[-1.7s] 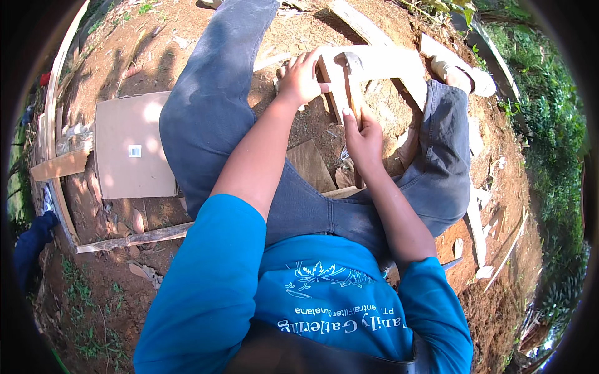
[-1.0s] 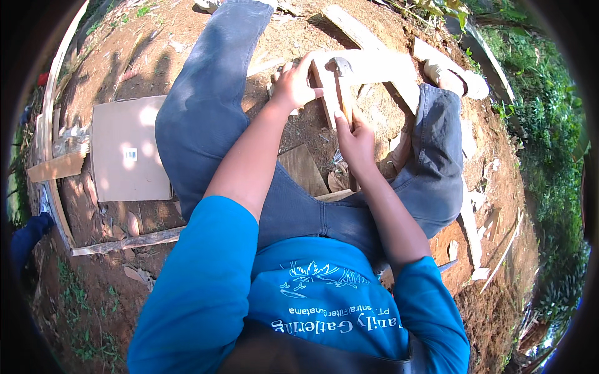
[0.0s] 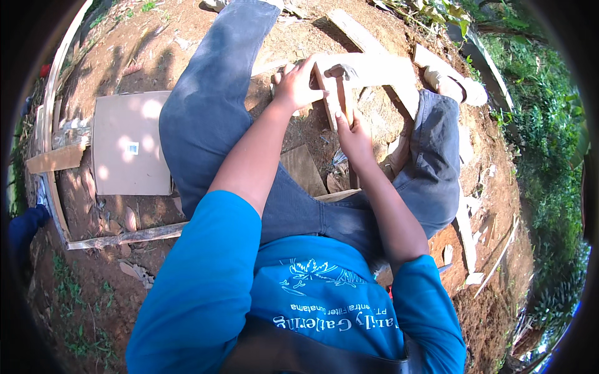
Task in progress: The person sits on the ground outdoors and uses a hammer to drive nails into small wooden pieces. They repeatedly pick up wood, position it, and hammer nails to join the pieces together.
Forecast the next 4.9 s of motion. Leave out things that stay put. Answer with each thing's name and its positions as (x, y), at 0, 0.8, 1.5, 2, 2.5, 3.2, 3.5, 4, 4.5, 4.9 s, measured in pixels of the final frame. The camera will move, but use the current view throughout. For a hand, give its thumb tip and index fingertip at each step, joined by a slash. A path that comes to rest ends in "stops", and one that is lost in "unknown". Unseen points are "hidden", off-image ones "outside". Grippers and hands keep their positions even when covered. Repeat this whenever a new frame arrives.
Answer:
claw hammer with wooden handle: (348, 105) (351, 108) (354, 107) (400, 105) (355, 99) (369, 95) (363, 105) (431, 129) (437, 152) (420, 146)
wide wooden plank with nailed-on block: (361, 71) (364, 74) (364, 74) (355, 71) (363, 72) (354, 73) (353, 71) (372, 80) (389, 101) (373, 92)
left hand: (326, 94)/(319, 57) (329, 94)/(320, 57) (327, 95)/(315, 58) (324, 94)/(312, 57) (326, 90)/(313, 53) (326, 95)/(312, 57) (330, 93)/(311, 56) (344, 40)/(354, 53) (380, 61)/(388, 69) (357, 94)/(352, 66)
right hand: (336, 112)/(343, 104) (348, 113)/(348, 118) (350, 112)/(351, 110) (362, 115)/(358, 106) (346, 110)/(355, 99) (343, 106)/(353, 98) (337, 118)/(353, 115) (399, 138)/(411, 133) (410, 162)/(422, 159) (394, 157)/(406, 153)

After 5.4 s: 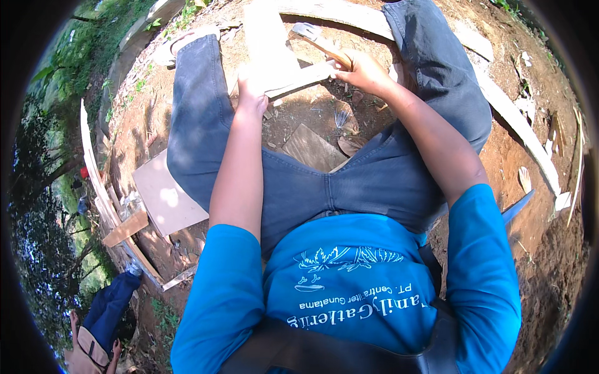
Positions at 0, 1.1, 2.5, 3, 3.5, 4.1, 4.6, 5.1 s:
claw hammer with wooden handle: (333, 53) (334, 56) (525, 104) (484, 177) stops
wide wooden plank with nailed-on block: (271, 52) (273, 52) (295, 34) (287, 60) (280, 64) (270, 66) (277, 61) (276, 56)
short narrow wooden block: hidden hidden hidden (459, 140) (480, 138) (360, 24) (356, 44) (353, 41)
left hand: (263, 65)/(268, 61) (260, 61)/(266, 57) (310, 53)/(277, 26) (256, 76)/(271, 36) (251, 80)/(263, 41) (250, 92)/(245, 51) (251, 87)/(247, 50) (248, 85)/(243, 50)
right hand: (335, 73)/(332, 61) (334, 77)/(335, 62) (531, 95)/(514, 81) (474, 176)/(478, 179) (478, 150)/(474, 142) (373, 35)/(364, 39) (351, 59)/(359, 43) (360, 62)/(368, 33)

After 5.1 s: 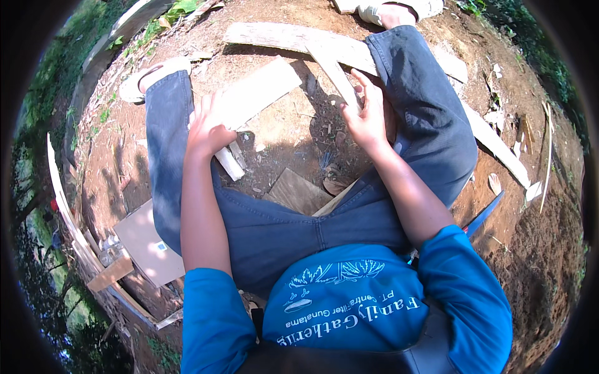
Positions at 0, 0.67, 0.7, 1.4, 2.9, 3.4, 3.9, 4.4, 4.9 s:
wide wooden plank with nailed-on block: (255, 96) (252, 99) (251, 99) (254, 102) (243, 84) (245, 97) (252, 94) (246, 94) (254, 91)
short narrow wooden block: (335, 77) (346, 108) (342, 112) (311, 101) (344, 77) (317, 108) (307, 109) (313, 90) (330, 89)
left hand: (227, 130)/(219, 90) (235, 128)/(225, 90) (236, 128)/(225, 89) (233, 130)/(230, 99) (236, 121)/(218, 77) (239, 132)/(224, 90) (239, 130)/(224, 91) (231, 127)/(216, 85) (235, 127)/(220, 85)
right hand: (345, 104)/(355, 73) (326, 90)/(328, 79) (322, 94)/(326, 82) (317, 128)/(326, 107) (375, 61)/(370, 57) (310, 81)/(307, 75) (294, 102)/(309, 81) (322, 109)/(337, 80) (323, 72)/(326, 64)

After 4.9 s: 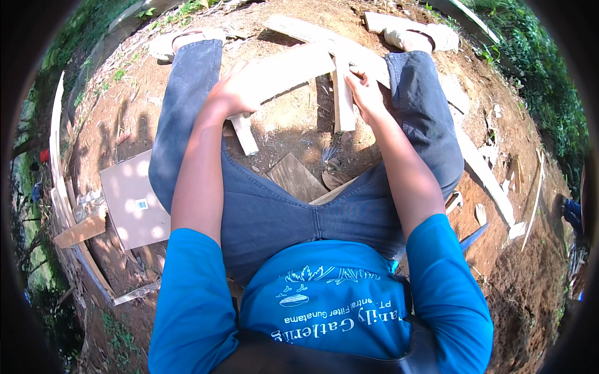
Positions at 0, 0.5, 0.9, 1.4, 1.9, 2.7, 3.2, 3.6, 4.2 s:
wide wooden plank with nailed-on block: (279, 76) (279, 85) (272, 84) (270, 84) (275, 77) (266, 89) (264, 92) stops
short narrow wooden block: (343, 94) (325, 96) (320, 94) (318, 101) (323, 94) (312, 99) stops
left hand: (252, 103)/(250, 61) (255, 106)/(261, 67) (251, 109)/(251, 68) (309, 94)/(304, 54) (309, 86)/(306, 55) (305, 94)/(300, 61) (308, 93)/(298, 62) (311, 92)/(304, 67) (314, 92)/(307, 64)
right hand: (343, 75)/(347, 70) (316, 111)/(333, 95) (316, 109)/(330, 96) (317, 107)/(326, 98) (319, 101)/(324, 88) (316, 105)/(320, 93) (313, 110)/(317, 99) stops

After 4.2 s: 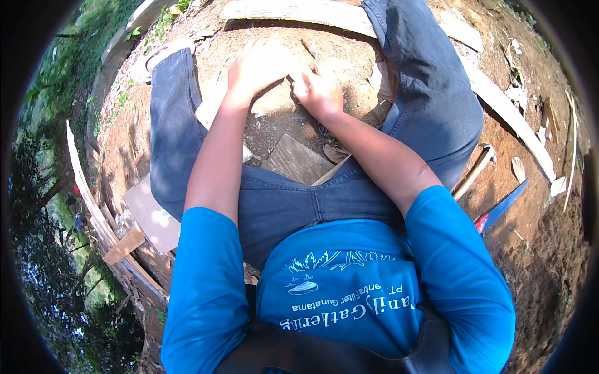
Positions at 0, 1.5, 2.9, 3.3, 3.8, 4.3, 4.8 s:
short narrow wooden block: (297, 74) (308, 78) (307, 87) (307, 87) (305, 84) (303, 76) (302, 75)
left hand: (290, 66)/(275, 40) (239, 80)/(250, 63) (281, 81)/(265, 55) (281, 72)/(270, 46) (283, 69)/(268, 45) (262, 84)/(255, 71) (312, 128)/(304, 122)
right hand: (297, 85)/(301, 72) (321, 100)/(327, 75) (311, 104)/(316, 95) (312, 105)/(318, 96) (312, 106)/(320, 94) (313, 101)/(321, 89) (312, 98)/(320, 88)

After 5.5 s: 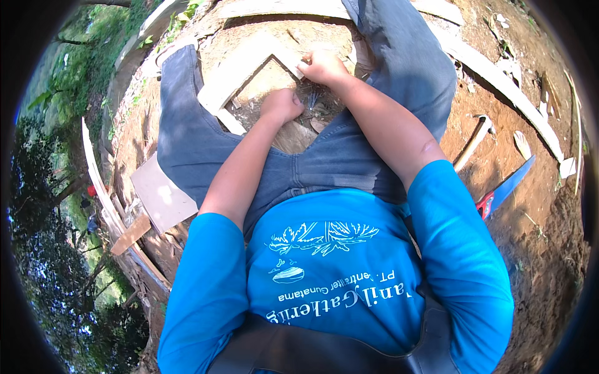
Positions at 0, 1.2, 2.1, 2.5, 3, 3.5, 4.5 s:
left hand: (300, 107)/(296, 106) (301, 99)/(297, 98) (297, 105)/(296, 103) (296, 106)/(299, 105) (298, 102)/(297, 99) (268, 59)/(265, 55) (271, 44)/(272, 36)
right hand: (300, 64)/(308, 61) (470, 137)/(467, 135) (465, 144)/(467, 146) (464, 144)/(466, 147) (462, 145)/(466, 148) (461, 146)/(466, 150) (463, 148)/(469, 153)

